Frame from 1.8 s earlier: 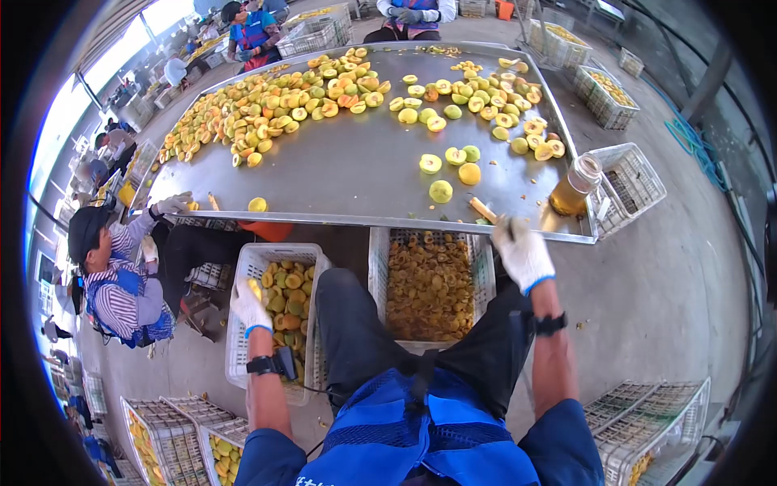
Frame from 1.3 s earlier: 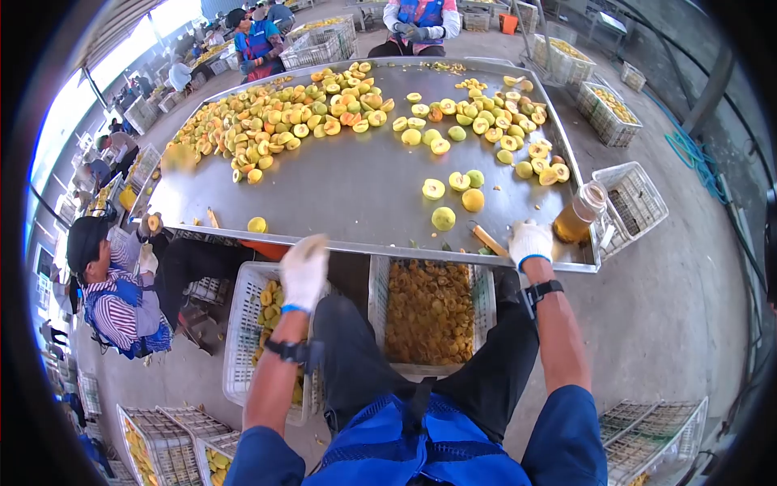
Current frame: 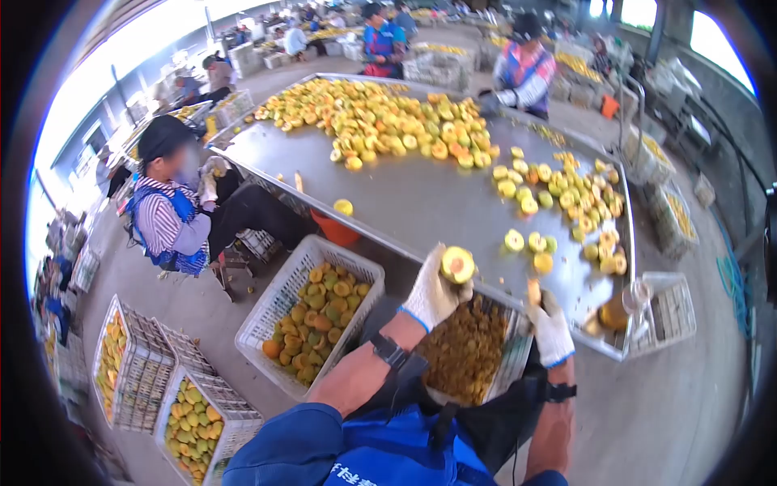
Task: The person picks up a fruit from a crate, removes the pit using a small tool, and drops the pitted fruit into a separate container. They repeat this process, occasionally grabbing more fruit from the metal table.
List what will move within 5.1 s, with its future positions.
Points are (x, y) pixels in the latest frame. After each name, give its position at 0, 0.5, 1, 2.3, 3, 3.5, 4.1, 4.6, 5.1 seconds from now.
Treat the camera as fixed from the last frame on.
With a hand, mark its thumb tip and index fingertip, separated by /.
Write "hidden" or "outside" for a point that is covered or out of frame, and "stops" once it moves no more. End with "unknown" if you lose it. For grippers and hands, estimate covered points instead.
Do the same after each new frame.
wooden-handled pitting tool: (534, 292) (482, 311) (472, 308) (467, 325) (472, 330) (475, 336) (467, 338) stops
yellow-green peach half: (456, 265) (461, 293) (461, 296) (467, 307) (475, 310) (474, 315) (469, 316) (472, 321) (466, 313)
left hand: (441, 246)/(466, 254) (443, 270)/(468, 279) (439, 275)/(470, 285) (466, 284)/(479, 302) (479, 285)/(490, 306) (484, 292)/(489, 316) (470, 288)/(484, 312) (480, 298)/(489, 321) (457, 285)/(475, 298)
right hand: (530, 304)/(528, 297) (471, 324)/(481, 320) (463, 321)/(476, 306) (455, 340)/(461, 334) (458, 341)/(464, 331) (459, 344)/(450, 347) (456, 348)/(449, 350) (459, 354)/(454, 360) (459, 354)/(453, 348)

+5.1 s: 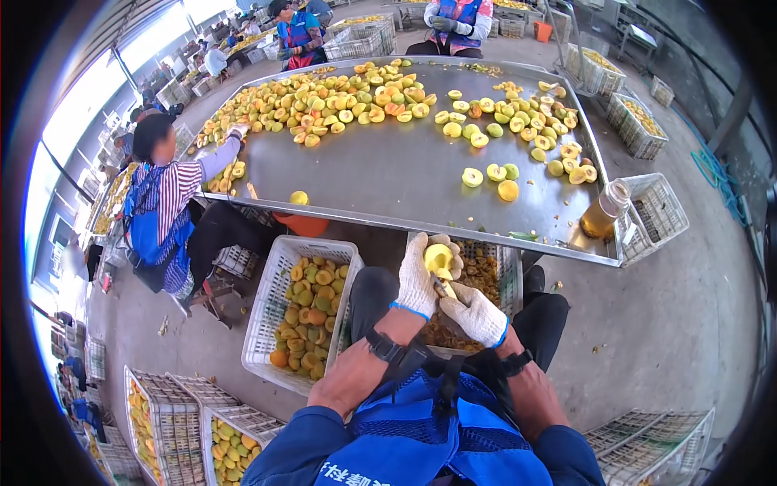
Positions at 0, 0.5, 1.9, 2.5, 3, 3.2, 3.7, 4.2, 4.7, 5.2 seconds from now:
wooden-handled pitting tool: (446, 288) (472, 292) (495, 266) (475, 256) (473, 257) (472, 259) (470, 268) (470, 276) (469, 280) (476, 270)
yellow-green peach half: (438, 259) (321, 245) hidden hidden hidden hidden hidden hidden hidden hidden
pale yellow peach half: (472, 177) (472, 177) (471, 200) (467, 241) (470, 241) (471, 241) (474, 244) (472, 256) (471, 263) (459, 253)
left hand: (419, 234)/(441, 241) (310, 229)/(320, 231) (473, 193)/(477, 191) (452, 220)/(472, 223) (455, 219)/(480, 229) (451, 214)/(477, 224) (462, 214)/(482, 236) (477, 224)/(488, 255) (473, 235)/(488, 258) (451, 229)/(467, 237)
right hand: (442, 302)/(436, 298) (468, 304)/(476, 300) (491, 275)/(486, 279) (471, 269)/(476, 272) (470, 270)/(475, 273) (470, 270)/(475, 273) (464, 277)/(463, 282) (463, 284)/(461, 296) (475, 284)/(476, 304) (481, 278)/(480, 298)

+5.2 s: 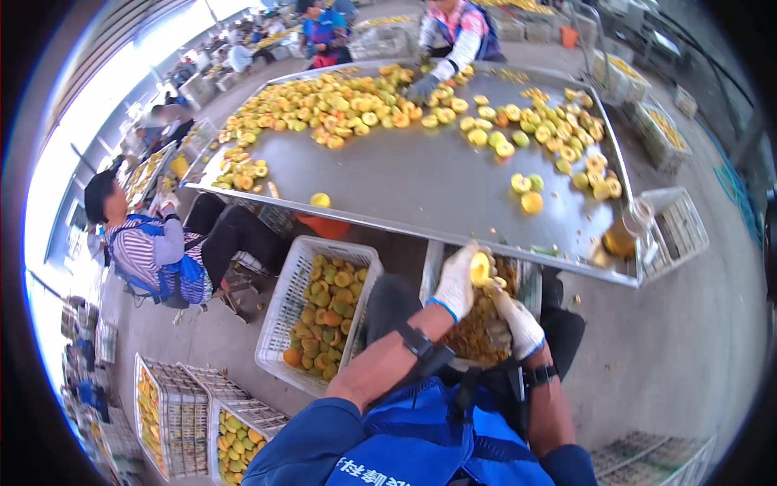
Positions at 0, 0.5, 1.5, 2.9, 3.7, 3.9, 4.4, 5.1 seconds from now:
wooden-handled pitting tool: (495, 287) (486, 298) (497, 292) (482, 270) (485, 283) (486, 288) (487, 291) (487, 296)
pale yellow peach half: (480, 269) (359, 243) hidden hidden hidden hidden hidden hidden
pale yellow-green peach half: (521, 183) (521, 183) (528, 196) (470, 258) (479, 265) (484, 270) (485, 278) (486, 277)
left hand: (472, 243)/(488, 252) (357, 229)/(357, 225) (530, 198)/(524, 187) (459, 226)/(479, 238) (482, 232)/(492, 261) (489, 234)/(496, 265) (491, 240)/(501, 278) (484, 244)/(501, 264)
right hand: (499, 295)/(497, 315) (483, 306)/(489, 311) (495, 298)/(495, 305) (475, 277)/(479, 274) (477, 288)/(475, 300) (479, 293)/(480, 312) (483, 298)/(486, 317) (494, 303)/(493, 325)

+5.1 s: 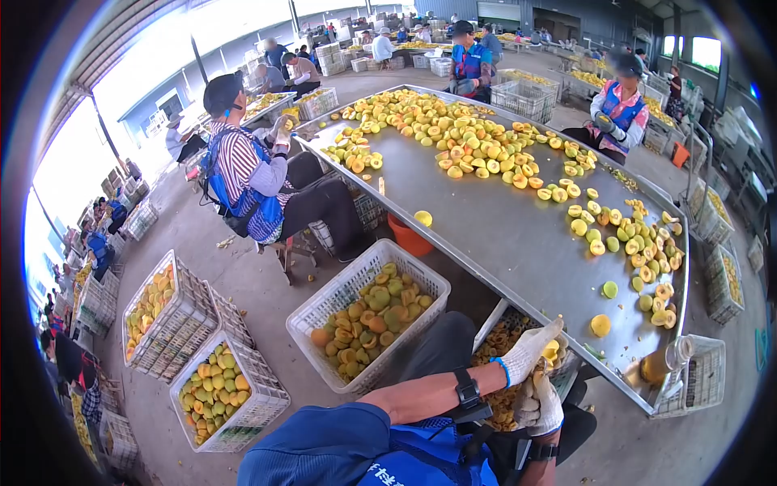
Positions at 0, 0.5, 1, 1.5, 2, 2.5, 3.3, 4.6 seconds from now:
wooden-handled pitting tool: (540, 368) (550, 371) (532, 369) (531, 373) (538, 375) (546, 373) (569, 363) (560, 361)
pale yellow-green peach half: (550, 351) (501, 297) (408, 317) (348, 327) hidden hidden hidden hidden
orange-yellow peach half: (601, 326) (601, 326) (601, 326) (601, 326) (601, 326) (601, 326) (601, 326) (521, 319)
left hand: (561, 324)/(564, 346) (504, 310)/(509, 295) (357, 319)/(354, 315) (353, 331)/(351, 323) (339, 324)/(337, 321) (348, 332)/(346, 326) (584, 303)/(589, 295) (514, 298)/(525, 303)
right hand: (544, 377)/(533, 394) (548, 375)/(536, 392) (527, 373)/(520, 380) (525, 374)/(521, 377) (532, 377)/(530, 383) (541, 376)/(535, 382) (566, 367)/(555, 370) (558, 367)/(549, 368)

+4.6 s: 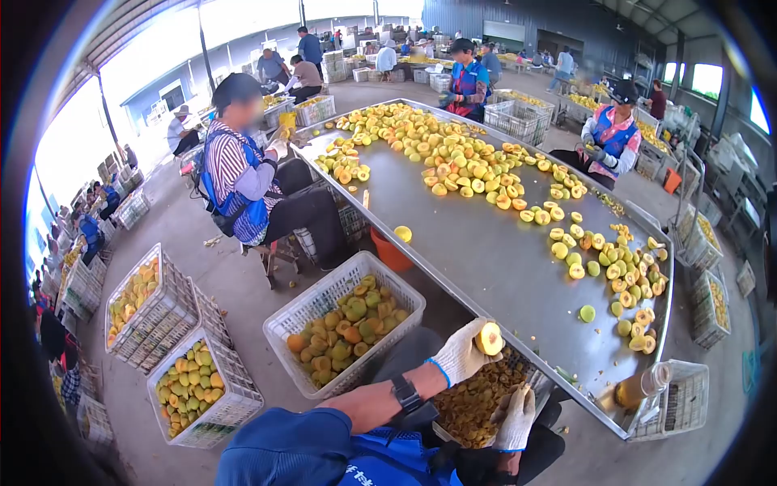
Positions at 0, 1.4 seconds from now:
wooden-handled pitting tool: (527, 383) (514, 370)
right hand: (524, 388)/(516, 389) (498, 370)/(508, 364)

